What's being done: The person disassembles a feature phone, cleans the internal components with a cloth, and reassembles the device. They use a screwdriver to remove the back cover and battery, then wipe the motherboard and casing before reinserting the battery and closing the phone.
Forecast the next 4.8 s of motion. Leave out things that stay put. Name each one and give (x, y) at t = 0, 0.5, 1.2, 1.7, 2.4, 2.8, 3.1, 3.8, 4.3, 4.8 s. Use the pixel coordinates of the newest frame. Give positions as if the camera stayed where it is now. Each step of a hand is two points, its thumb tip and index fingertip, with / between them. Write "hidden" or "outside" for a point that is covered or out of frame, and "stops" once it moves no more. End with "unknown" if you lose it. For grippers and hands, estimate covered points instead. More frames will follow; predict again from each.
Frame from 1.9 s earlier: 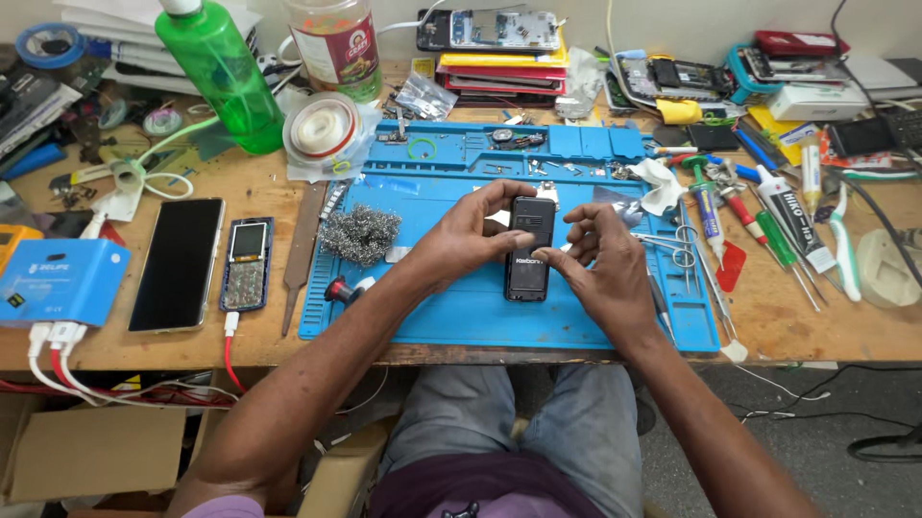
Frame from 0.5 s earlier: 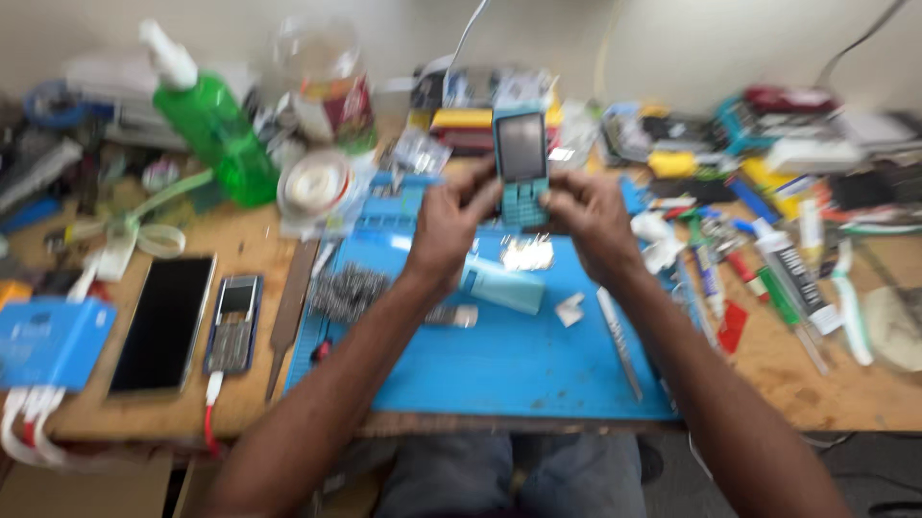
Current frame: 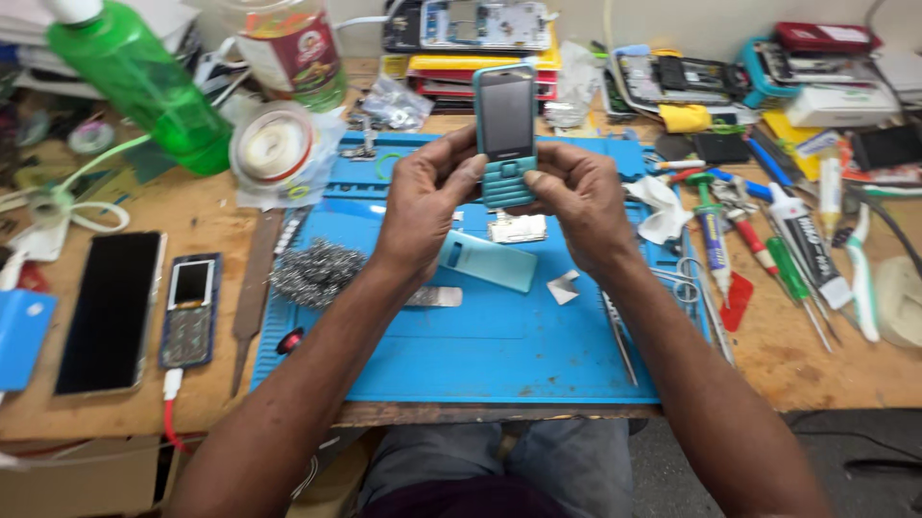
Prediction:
teal feature phone: (507, 137) (509, 135) (514, 164) (470, 140) (399, 143) (483, 166) (481, 175) (488, 178) (508, 207) (511, 205)
teal phone back cover: (488, 262) (488, 262) (488, 262) (488, 262) (488, 215) (495, 156) (499, 168) (502, 170) (506, 210) (509, 203)
left hand: (483, 158)/(494, 121) (487, 163)/(496, 130) (491, 178)/(500, 146) (449, 141)/(452, 111) (350, 127)/(399, 100) (481, 165)/(496, 137) (472, 165)/(492, 128) (464, 160)/(504, 133) (500, 167)/(521, 157) (494, 170)/(508, 155)
right hand: (530, 172)/(512, 150) (535, 176)/(517, 157) (529, 172)/(521, 139) (544, 161)/(523, 162) (512, 234)/(502, 211) (508, 189)/(506, 147) (497, 204)/(500, 155) (489, 214)/(496, 164) (532, 169)/(530, 151) (530, 193)/(524, 179)

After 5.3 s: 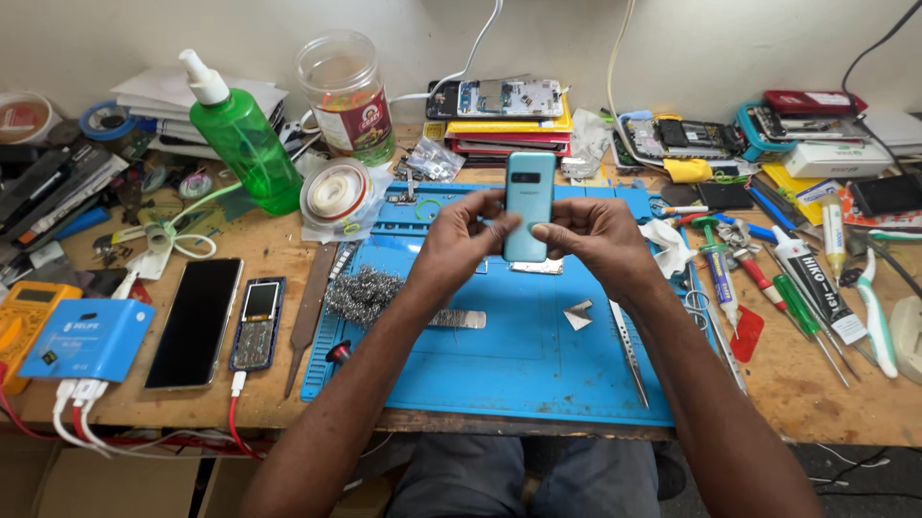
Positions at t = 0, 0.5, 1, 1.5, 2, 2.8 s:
teal feature phone: (529, 206) (522, 189) (498, 201) (496, 206) (502, 205) (482, 222)
left hand: (515, 222)/(518, 205) (516, 223)/(516, 221) (473, 198)/(497, 176) (468, 190)/(501, 178) (471, 186)/(507, 174) (459, 168)/(475, 163)
right hand: (535, 234)/(530, 224) (530, 239)/(525, 207) (530, 220)/(519, 210) (524, 234)/(510, 221) (525, 235)/(513, 221) (504, 252)/(498, 228)

